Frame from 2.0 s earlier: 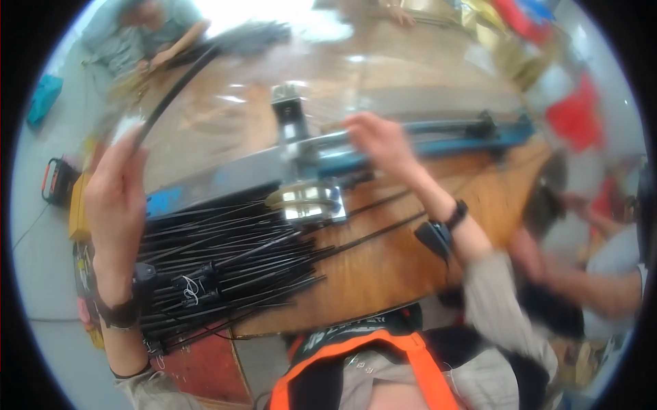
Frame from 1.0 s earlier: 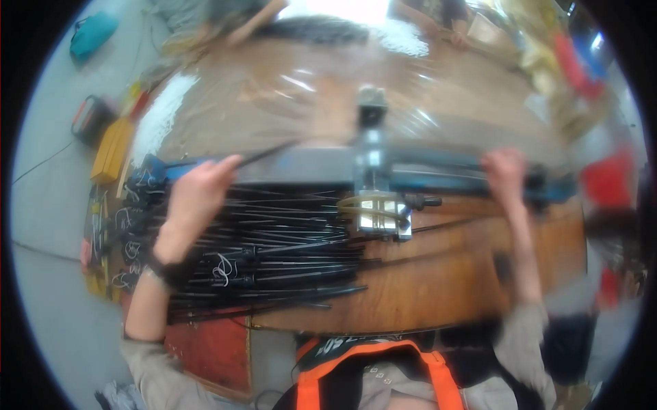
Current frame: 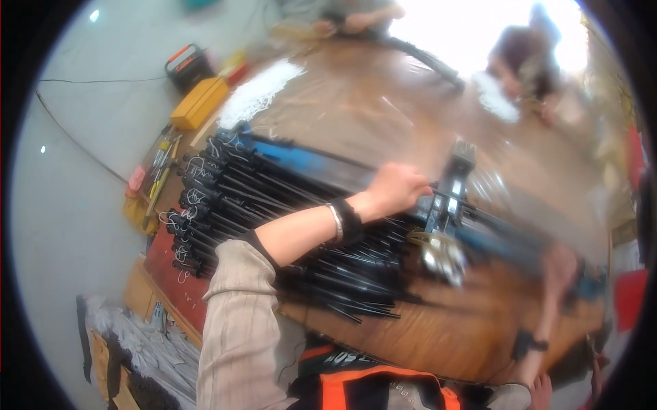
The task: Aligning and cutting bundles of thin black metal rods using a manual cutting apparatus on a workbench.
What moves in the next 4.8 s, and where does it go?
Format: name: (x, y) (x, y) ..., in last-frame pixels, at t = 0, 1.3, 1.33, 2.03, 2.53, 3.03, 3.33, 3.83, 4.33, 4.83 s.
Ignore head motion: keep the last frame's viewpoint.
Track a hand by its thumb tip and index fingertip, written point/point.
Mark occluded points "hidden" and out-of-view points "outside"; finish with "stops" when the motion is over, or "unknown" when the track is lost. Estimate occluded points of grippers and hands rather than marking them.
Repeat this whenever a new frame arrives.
black metal rod with fittings: (344, 161) (362, 150) (350, 141) (384, 111) stops
black metal rod with fittings: hidden (370, 289) (362, 289) (424, 285) (340, 91) (279, 148) (259, 124) (277, 152) (278, 150) (348, 167)
left hand: (429, 191)/(419, 190) (404, 167)/(402, 165) (397, 164)/(396, 161) (446, 298)/(461, 292) (369, 121)/(388, 99) (283, 160)/(303, 138) (264, 136)/(277, 112) (278, 159)/(289, 136) (281, 154)/(291, 133) (379, 180)/(385, 175)
right hand: (556, 253)/(556, 252) (479, 308)/(475, 299) (475, 310)/(473, 303) (511, 291)/(525, 286) (520, 250)/(525, 243) (470, 204)/(466, 197) (468, 217)/(468, 211) (459, 172)/(458, 170) (416, 190)/(413, 185) (556, 253)/(554, 251)

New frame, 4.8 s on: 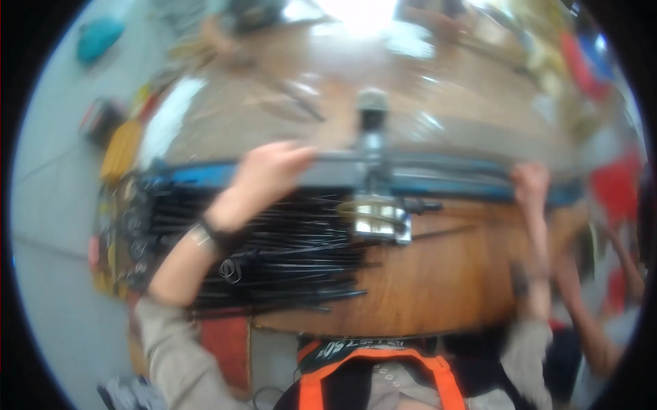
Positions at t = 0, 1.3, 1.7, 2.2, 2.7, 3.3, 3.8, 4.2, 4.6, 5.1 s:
black metal rod with fittings: (262, 161) (264, 160) (274, 155) (282, 90) stops
black metal rod with fittings: hidden hidden hidden (317, 263) (299, 194) (174, 171) (189, 172) (262, 149) (258, 156) (281, 154)
left hand: (296, 163)/(300, 156) (332, 152)/(324, 156) (333, 152)/(327, 154) (339, 263)/(343, 256) (315, 195)/(339, 182) (173, 178)/(176, 151) (196, 175)/(201, 157) (335, 150)/(329, 148) (340, 154)/(331, 156) (333, 154)/(324, 157)
right hand: (517, 174)/(514, 172) (451, 219)/(450, 207) (431, 212)/(433, 201) (468, 251)/(468, 249) (496, 213)/(494, 204) (361, 136)/(355, 129) (432, 150)/(429, 149) (514, 172)/(514, 172) (511, 172)/(512, 171) (465, 202)/(465, 189)

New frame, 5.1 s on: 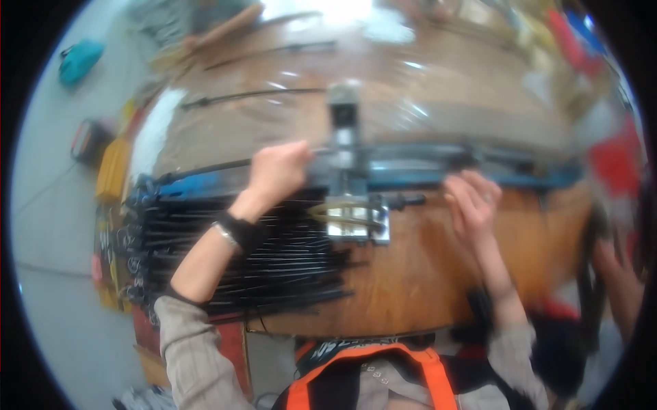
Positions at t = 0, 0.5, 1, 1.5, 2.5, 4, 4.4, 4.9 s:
black metal rod with fittings: (251, 162) (250, 163) (256, 154) (250, 142) (240, 134) stops
black metal rod with fittings: hidden hidden hidden hidden hidden (318, 187) (321, 159) (309, 182)
left hand: (307, 154)/(299, 158) (306, 153)/(298, 157) (288, 148)/(287, 143) (272, 142)/(280, 137) (235, 199)/(259, 185) (331, 194)/(347, 185) (327, 169)/(350, 156) (296, 184)/(323, 168)
right hand: (452, 192)/(450, 178) (419, 211)/(417, 198) (408, 213)/(402, 206) (415, 237)/(410, 229) (407, 252)/(403, 249) (418, 209)/(410, 178) (451, 173)/(462, 155) (419, 194)/(438, 160)

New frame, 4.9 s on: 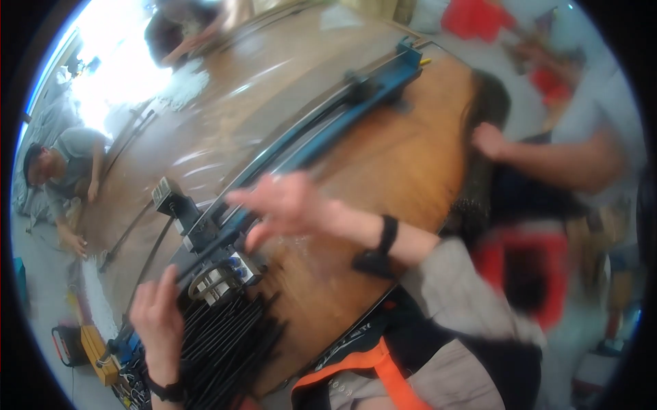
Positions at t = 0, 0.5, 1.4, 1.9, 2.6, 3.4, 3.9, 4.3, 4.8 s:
black metal rod with fittings: (177, 282) (164, 305) (120, 343) (154, 299) (155, 290) (159, 283) (161, 279) (132, 263) (83, 238)
black sliding carriage of the apparatus: (359, 89) (359, 89) (359, 89) (351, 102) (347, 103) stops
left hand: (173, 289)/(174, 267) (165, 301)/(164, 283) (124, 341)/(117, 333) (169, 275)/(166, 275) (182, 243)/(180, 251) (180, 251)/(178, 255) (184, 251)/(182, 257) (147, 245)/(145, 247) (74, 228)/(77, 228)
right hand: (245, 227)/(230, 194) (246, 216)/(233, 198) (172, 249)/(174, 245) (321, 110)/(319, 110) (328, 108)/(326, 105) (303, 210)/(290, 204) (280, 226)/(269, 217) (321, 276)/(310, 275) (316, 280)/(306, 277)

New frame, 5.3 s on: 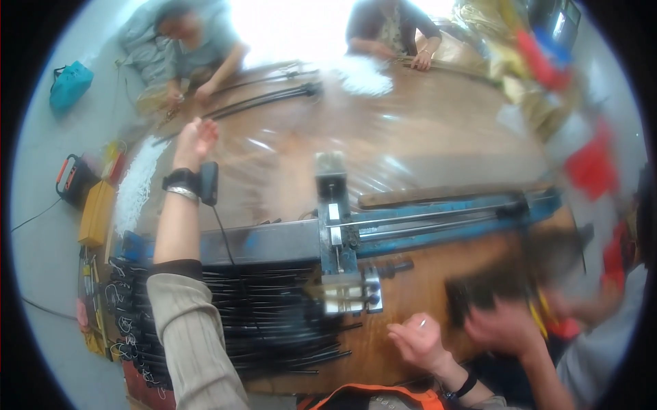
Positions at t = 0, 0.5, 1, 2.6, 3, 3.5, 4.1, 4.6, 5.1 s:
black metal rod with fittings: hidden hidden hidden hidden hidden (240, 364) (235, 371) (323, 367) (338, 363)
left hand: (197, 118)/(205, 120) (179, 143)/(182, 133) (251, 395)/(245, 371) outside outside (262, 360)/(259, 356) (265, 348)/(266, 341) (335, 365)/(353, 349) (320, 360)/(338, 343)
right hand: (392, 334)/(391, 329) (382, 342)/(379, 339) (364, 360)/(360, 359) (372, 362)/(373, 359) (456, 323)/(457, 322) (471, 307)/(461, 306) (433, 312)/(429, 308) (425, 327)/(426, 321) (422, 336)/(417, 317)

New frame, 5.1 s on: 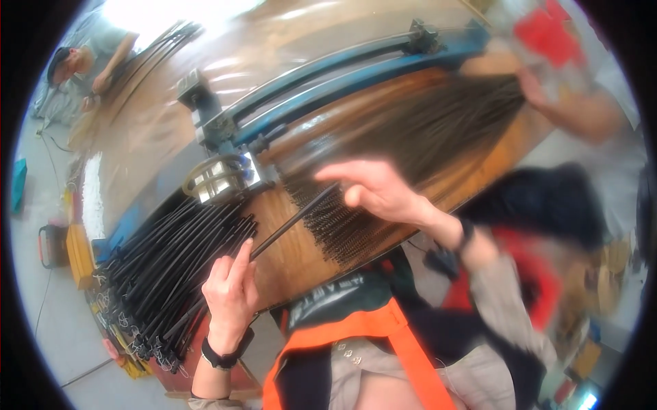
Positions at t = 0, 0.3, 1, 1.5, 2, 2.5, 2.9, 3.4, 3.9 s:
black metal rod with fittings: (246, 260) (234, 268) (246, 266) (246, 150) (287, 117) (293, 124) (252, 126) (196, 174) (183, 184)
left hand: (247, 266)/(248, 240) (234, 275)/(233, 252) (241, 274)/(245, 250) (242, 162)/(255, 138) (300, 128)/(309, 115) (310, 136)/(321, 121) (256, 137)/(273, 114) (197, 180)/(210, 153) (177, 198)/(186, 179)
right hand: (330, 203)/(319, 183) (322, 194)/(321, 184) (331, 211)/(326, 193) (384, 117)/(383, 95) (431, 95)/(433, 92) (423, 99)/(426, 95) (388, 107)/(385, 90) (331, 118)/(330, 118) (285, 145)/(279, 119)

